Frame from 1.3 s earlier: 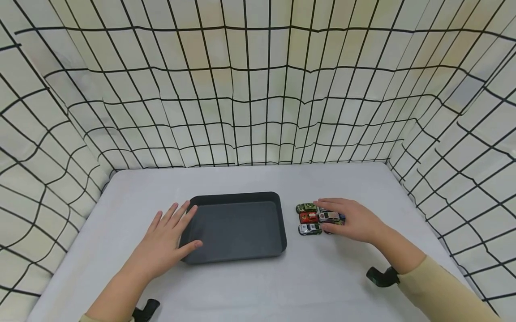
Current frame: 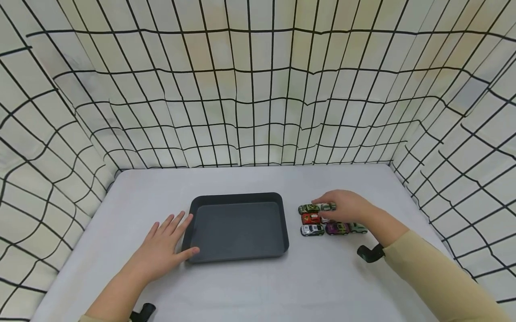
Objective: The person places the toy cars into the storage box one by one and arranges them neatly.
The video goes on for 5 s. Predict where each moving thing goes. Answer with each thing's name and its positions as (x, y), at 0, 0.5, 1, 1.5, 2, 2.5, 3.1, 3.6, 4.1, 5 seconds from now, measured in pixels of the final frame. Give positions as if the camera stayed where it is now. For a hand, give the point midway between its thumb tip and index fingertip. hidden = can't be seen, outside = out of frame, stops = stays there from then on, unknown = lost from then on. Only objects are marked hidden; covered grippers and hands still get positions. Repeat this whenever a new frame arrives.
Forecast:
green camouflage toy car: (309, 209) (309, 209) (308, 208) (308, 207) (309, 206) (311, 202) (302, 201) (283, 205) (256, 213) (222, 236)
right hand: (305, 209) (300, 208) (298, 208) (297, 208) (298, 205) (300, 201) (291, 200) (272, 204) (244, 212) (211, 235)

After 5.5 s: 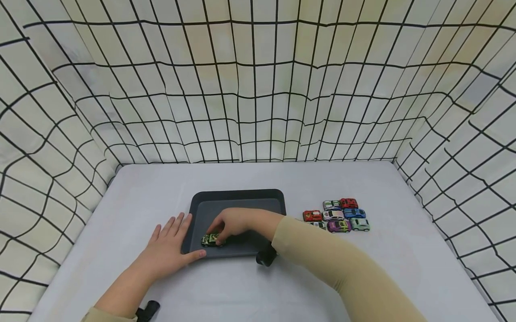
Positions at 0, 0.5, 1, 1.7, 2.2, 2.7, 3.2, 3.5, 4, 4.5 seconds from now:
right hand: (202, 239) (201, 239) (199, 240) (209, 226) (243, 212) (285, 209) (302, 210) (302, 212) stops

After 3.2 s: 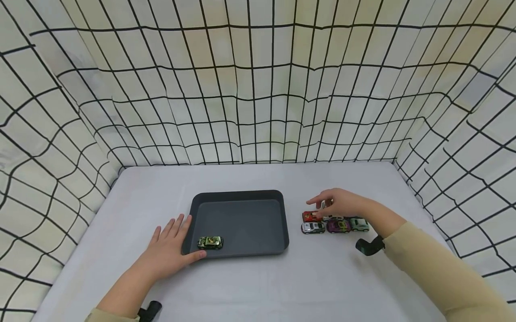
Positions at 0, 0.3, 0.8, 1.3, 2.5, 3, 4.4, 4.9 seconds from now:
orange-red toy car: (311, 216) (311, 216) (311, 216) (311, 216) (307, 214) (309, 209) (260, 207) (233, 217)
right hand: (301, 210) (302, 213) (301, 214) (300, 214) (295, 213) (297, 209) (248, 206) (221, 215)

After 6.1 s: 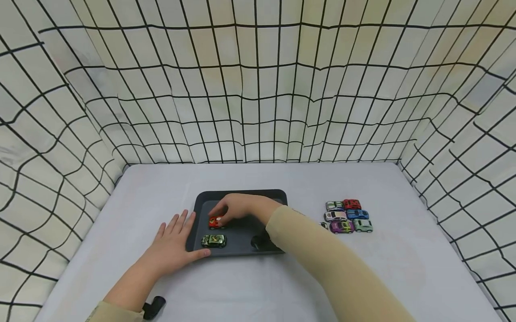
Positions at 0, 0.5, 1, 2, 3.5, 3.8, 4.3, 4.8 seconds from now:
white and black toy police car: (325, 225) (325, 225) (325, 225) (325, 225) (314, 228) (314, 228) (313, 227) (312, 217)
right hand: (204, 220) (207, 219) (214, 213) (276, 209) (303, 227) (302, 226) (301, 226) (300, 216)

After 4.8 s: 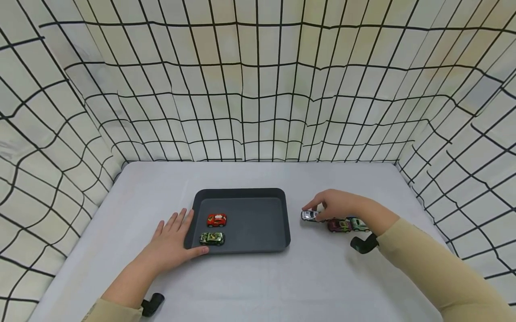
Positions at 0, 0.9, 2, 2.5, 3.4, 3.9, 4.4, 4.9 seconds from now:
white and black toy police car: (311, 216) (288, 204) (237, 208) (229, 207) (223, 206) stops
right hand: (299, 215) (275, 203) (225, 207) (218, 206) (215, 206) (214, 205) (214, 204) (223, 201)

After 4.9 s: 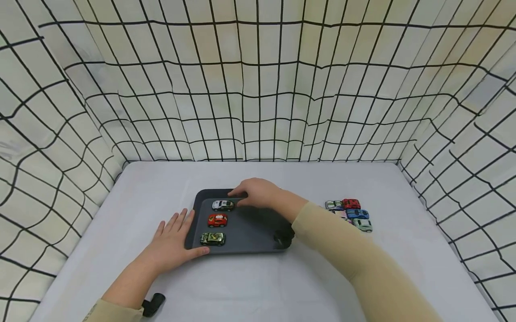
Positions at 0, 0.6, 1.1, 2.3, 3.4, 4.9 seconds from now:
white toy car with green markings: (334, 205) hidden hidden (333, 205) (332, 204) (300, 205)
right hand: (224, 200) (264, 196) (302, 199) (322, 203) (320, 204) (286, 204)

